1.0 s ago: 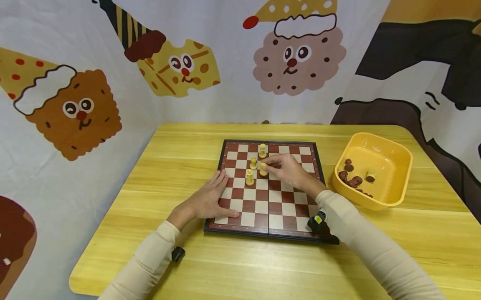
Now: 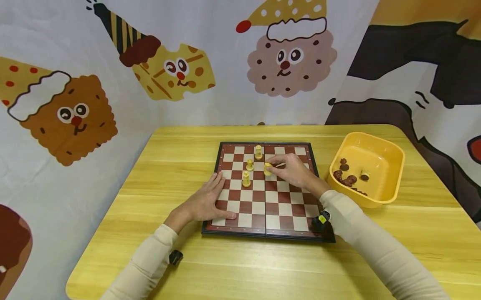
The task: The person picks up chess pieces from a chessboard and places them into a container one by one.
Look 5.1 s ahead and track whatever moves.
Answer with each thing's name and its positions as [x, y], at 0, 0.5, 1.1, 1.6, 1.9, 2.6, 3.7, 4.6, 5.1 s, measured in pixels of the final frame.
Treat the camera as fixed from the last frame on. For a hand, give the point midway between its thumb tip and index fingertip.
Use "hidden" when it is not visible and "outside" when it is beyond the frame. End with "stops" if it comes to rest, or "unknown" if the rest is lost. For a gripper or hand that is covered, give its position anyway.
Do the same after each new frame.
cream chess piece: [267, 169] [272, 169] [273, 168] [277, 166] [279, 167] [284, 167] [298, 167] [313, 164] [331, 159]
right hand: [267, 166] [272, 166] [273, 164] [277, 163] [280, 164] [285, 163] [299, 164] [316, 161] [333, 157]

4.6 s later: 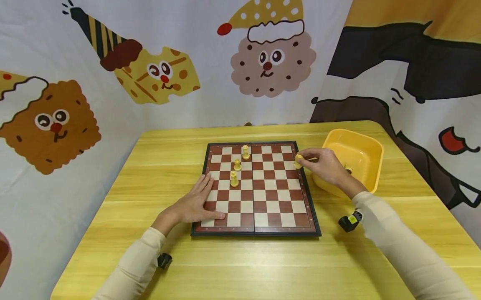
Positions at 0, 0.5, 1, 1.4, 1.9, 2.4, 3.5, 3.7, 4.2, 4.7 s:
cream chess piece: [298, 162] [314, 156] [326, 158] [329, 163] hidden hidden hidden hidden hidden hidden
right hand: [300, 158] [315, 153] [330, 154] [334, 153] [327, 151] [303, 145] [247, 148] stops

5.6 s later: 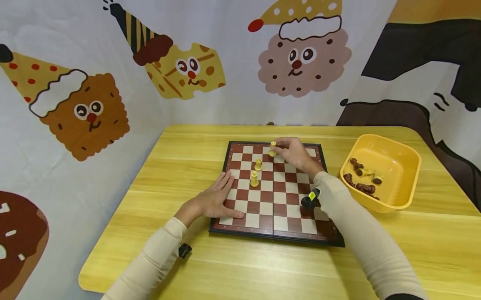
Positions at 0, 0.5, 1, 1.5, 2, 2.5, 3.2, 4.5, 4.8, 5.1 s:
tall cream chess piece: [272, 149] [276, 151] [281, 153] [285, 154] [292, 154] [298, 152] [306, 155] [316, 158] [318, 158] [324, 159]
right hand: [272, 147] [276, 148] [281, 149] [285, 149] [292, 150] [297, 149] [305, 151] [316, 155] [319, 155] [326, 154]

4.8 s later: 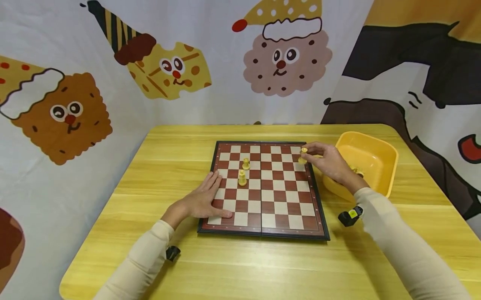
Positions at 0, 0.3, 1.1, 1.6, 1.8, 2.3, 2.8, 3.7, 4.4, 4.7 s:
tall cream chess piece: [303, 156] [309, 156] [327, 158] [344, 161] hidden hidden hidden hidden hidden hidden
right hand: [304, 153] [310, 152] [328, 155] [346, 155] [348, 155] [334, 155] [297, 161] [241, 176] [241, 173] [243, 170]

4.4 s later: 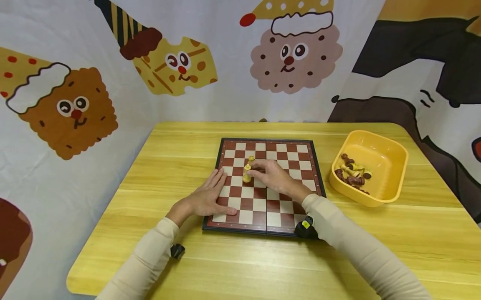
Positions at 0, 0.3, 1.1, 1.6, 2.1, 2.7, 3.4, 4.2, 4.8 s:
tall cream chess piece: [247, 174] [250, 171] [259, 173] [266, 173] [270, 171] [279, 170] [293, 168] [307, 161] [317, 158]
right hand: [247, 171] [249, 168] [258, 171] [265, 170] [270, 168] [279, 167] [294, 165] [309, 158] [320, 155]

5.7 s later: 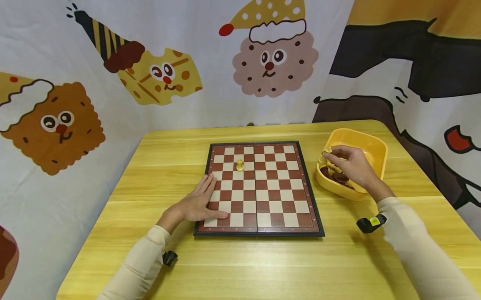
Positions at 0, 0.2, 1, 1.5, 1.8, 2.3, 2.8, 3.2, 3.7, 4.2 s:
small cream chess pawn: [240, 166] [240, 166] [240, 166] [240, 166] [240, 166] [240, 166] [238, 165] [238, 165] [243, 164] [250, 161]
right hand: [328, 154] [333, 153] [331, 148] [299, 145] [272, 147] [244, 157] [236, 162] [236, 163] [241, 160] [247, 160]

